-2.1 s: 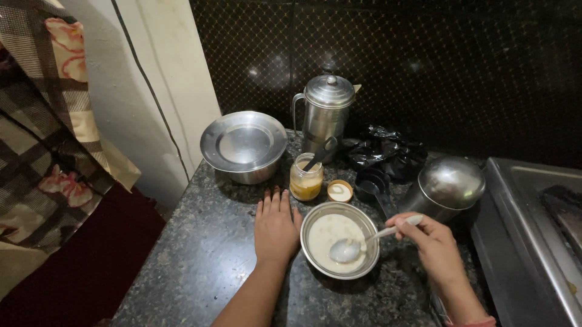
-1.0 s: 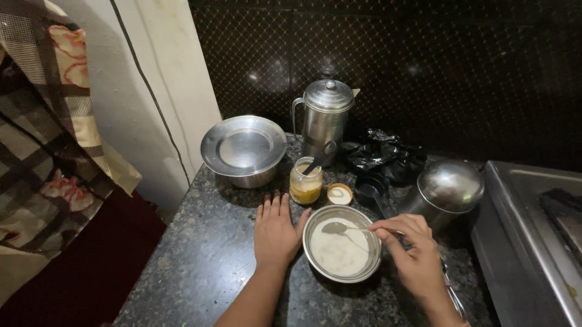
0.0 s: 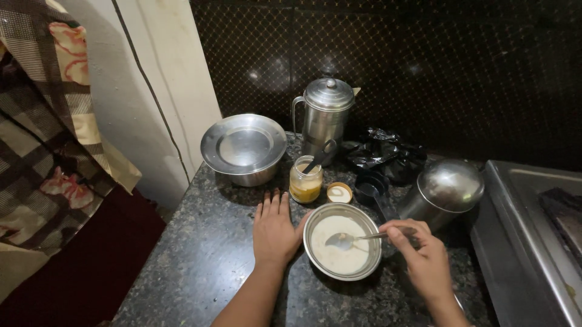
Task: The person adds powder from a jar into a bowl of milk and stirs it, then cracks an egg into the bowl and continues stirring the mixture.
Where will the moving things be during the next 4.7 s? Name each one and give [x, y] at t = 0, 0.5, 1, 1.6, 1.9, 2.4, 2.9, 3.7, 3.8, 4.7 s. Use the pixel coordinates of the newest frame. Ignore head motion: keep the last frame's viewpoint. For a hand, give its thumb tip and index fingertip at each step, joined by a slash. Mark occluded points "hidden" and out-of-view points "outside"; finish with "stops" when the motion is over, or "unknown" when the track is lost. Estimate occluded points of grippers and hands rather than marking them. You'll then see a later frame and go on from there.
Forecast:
metal spoon: [366, 238] [371, 221] [374, 222] [377, 217] [367, 235] [366, 216] [374, 214] [365, 213] [367, 212] [365, 230]
right hand: [392, 229]/[384, 229] [387, 224]/[383, 220] [388, 228]/[384, 222] [393, 224]/[389, 218] [391, 231]/[384, 230] [384, 217]/[379, 214] [390, 221]/[385, 214] [381, 214]/[376, 209] [385, 213]/[380, 208] [386, 229]/[380, 227]

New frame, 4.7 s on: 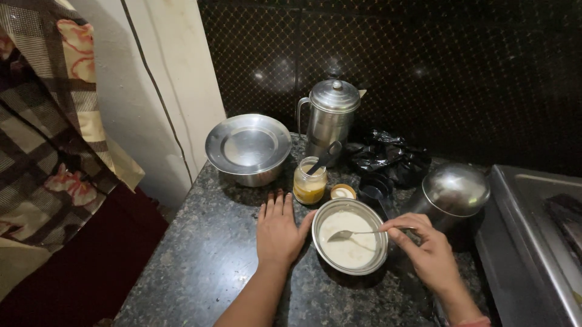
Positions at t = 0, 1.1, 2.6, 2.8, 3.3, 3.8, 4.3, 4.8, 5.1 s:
metal spoon: [368, 233] [381, 220] [389, 226] [385, 231] [380, 219] [388, 234] [383, 222] [390, 238] [389, 227]
right hand: [389, 232]/[383, 229] [391, 217]/[388, 215] [401, 222]/[398, 219] [396, 227]/[389, 225] [409, 218]/[399, 215] [399, 228]/[393, 227] [405, 220]/[400, 214] [403, 232]/[398, 231] [408, 222]/[403, 220]

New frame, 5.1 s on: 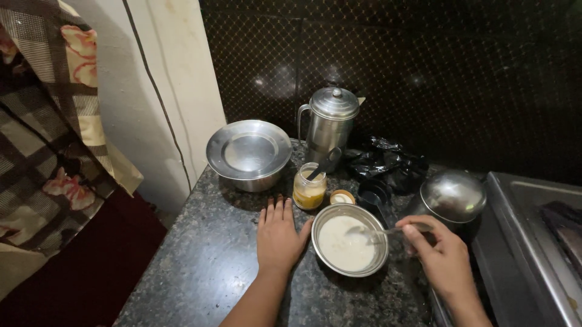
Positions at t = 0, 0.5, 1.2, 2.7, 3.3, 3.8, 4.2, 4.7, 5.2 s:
metal spoon: [387, 232] [384, 242] [367, 230] [394, 233] [348, 225] [377, 235] [396, 235] [377, 222] [367, 222]
right hand: [406, 227]/[401, 225] [395, 233]/[387, 236] [387, 228]/[380, 224] [407, 220]/[405, 219] [355, 225]/[350, 220] [396, 227]/[388, 225] [408, 225]/[403, 225] [392, 222]/[386, 217] [383, 229]/[376, 220]

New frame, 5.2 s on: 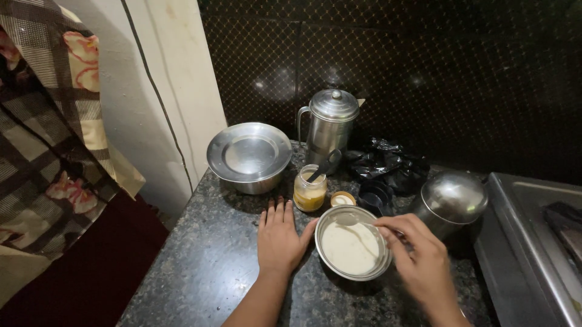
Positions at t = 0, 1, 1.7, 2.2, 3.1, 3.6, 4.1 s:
metal spoon: [369, 223] [383, 225] [393, 230] [388, 244] [370, 241] [374, 219] [378, 223]
right hand: [385, 231]/[378, 222] [408, 224]/[401, 220] [407, 225]/[403, 221] [401, 237]/[394, 236] [391, 229]/[383, 232] [394, 222]/[385, 218] [398, 227]/[389, 222]

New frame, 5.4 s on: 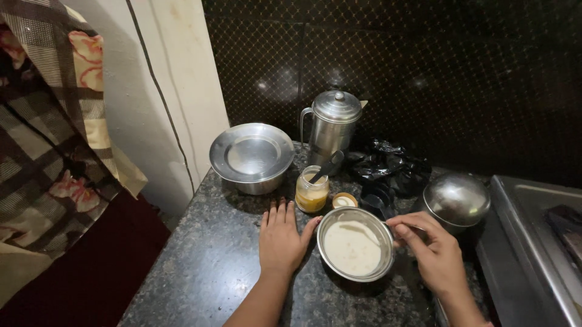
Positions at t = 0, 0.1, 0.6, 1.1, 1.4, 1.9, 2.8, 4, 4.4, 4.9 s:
metal spoon: [375, 222] [372, 226] [374, 218] [379, 222] [371, 228] [379, 214] [375, 218] [393, 235] [390, 227] [388, 229]
right hand: [400, 225]/[391, 221] [399, 229]/[390, 226] [393, 220]/[385, 217] [403, 223]/[393, 220] [393, 227]/[384, 226] [399, 219]/[391, 214] [393, 220]/[385, 216] [403, 230]/[397, 229] [411, 227]/[405, 223] [416, 223]/[405, 220]

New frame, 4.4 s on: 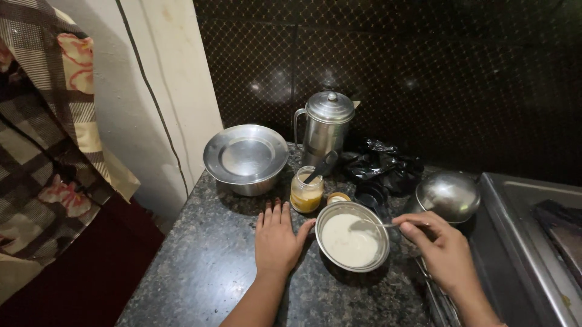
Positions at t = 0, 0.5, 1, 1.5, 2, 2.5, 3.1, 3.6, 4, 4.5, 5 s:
metal spoon: [384, 225] [382, 227] [397, 233] [382, 233] [394, 233] [376, 219] [379, 225] [375, 217] [361, 211] [357, 209] [363, 207]
left hand: [313, 219]/[282, 201] [313, 219]/[283, 200] [313, 219]/[283, 200] [313, 219]/[282, 201] [312, 220]/[283, 201] [313, 219]/[283, 201] [312, 219]/[283, 202] [296, 214]/[285, 202] [321, 194]/[317, 186] [360, 192]/[362, 188] [364, 210]/[365, 198]
right hand: [403, 225]/[398, 221] [409, 221]/[398, 219] [409, 226]/[402, 226] [392, 227]/[386, 226] [404, 225]/[398, 224] [389, 224]/[384, 217] [395, 224]/[388, 219] [391, 218]/[386, 212] [370, 207]/[368, 201] [361, 208]/[369, 207] [370, 194]/[371, 191]

